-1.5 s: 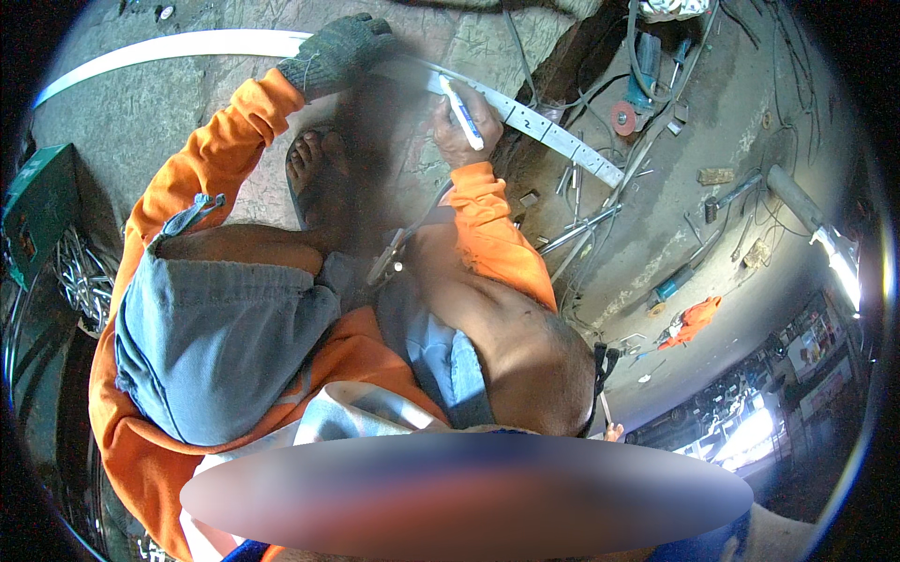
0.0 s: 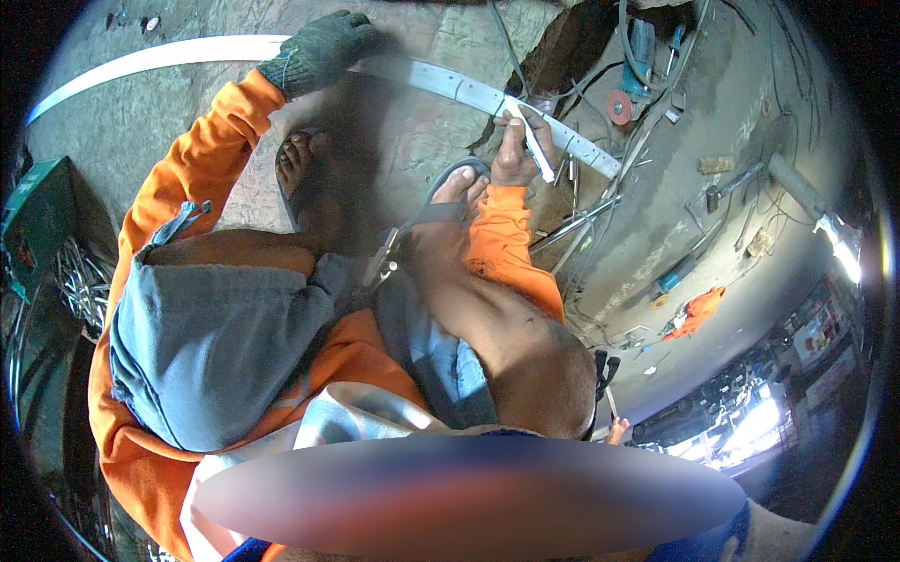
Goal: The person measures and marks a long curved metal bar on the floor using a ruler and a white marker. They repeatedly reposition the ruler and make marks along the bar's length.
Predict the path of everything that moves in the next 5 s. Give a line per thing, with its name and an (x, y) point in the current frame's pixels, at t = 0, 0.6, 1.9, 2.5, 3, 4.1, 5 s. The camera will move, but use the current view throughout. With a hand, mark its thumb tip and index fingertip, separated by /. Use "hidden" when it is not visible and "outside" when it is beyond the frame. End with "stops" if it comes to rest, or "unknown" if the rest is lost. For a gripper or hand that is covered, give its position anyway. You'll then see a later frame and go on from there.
white marker pen: (532, 142) (450, 109) (508, 130) (530, 148) (506, 142) (443, 108) (445, 119)
left hand: (352, 54)/(379, 39) (353, 45)/(374, 34) (355, 50)/(377, 37) (364, 50)/(388, 40) (362, 51)/(390, 40) (368, 57)/(393, 41) (372, 56)/(396, 43)
right hand: (515, 120)/(516, 108) (431, 92)/(439, 79) (486, 107)/(491, 96) (516, 125)/(520, 115) (485, 122)/(494, 112) (422, 93)/(430, 76) (421, 104)/(426, 91)

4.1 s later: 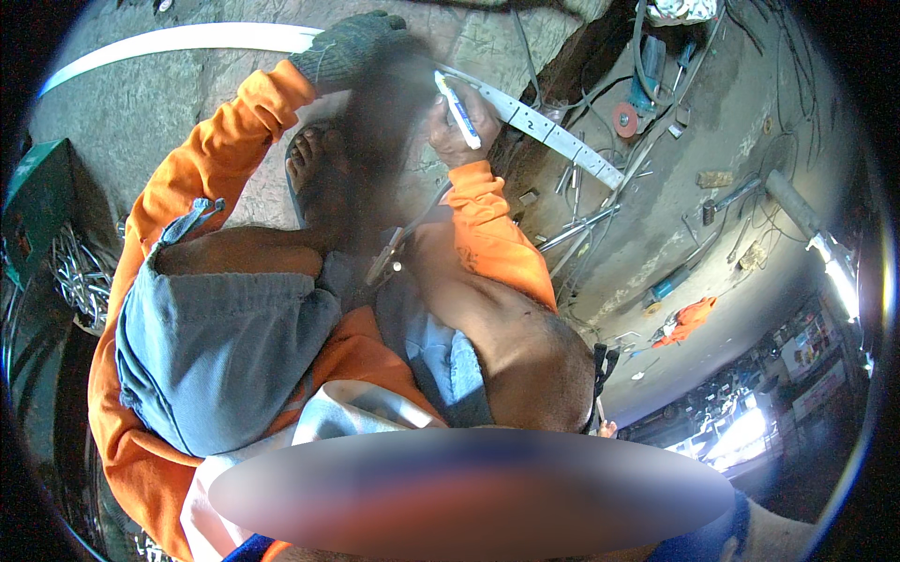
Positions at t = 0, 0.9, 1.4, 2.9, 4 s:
white marker pen: (458, 112) (459, 123) (559, 150) (433, 175) (449, 162)
long flat metal bar: (359, 45) (361, 49) (387, 59) (445, 74) (402, 59)
left hand: (386, 56)/(412, 41) (390, 55)/(415, 43) (285, 28)/(293, 8) (381, 62)/(400, 52) outside
right hand: (439, 96)/(447, 80) (436, 107)/(442, 94) (546, 142)/(568, 119) (423, 168)/(429, 138) (435, 154)/(449, 125)

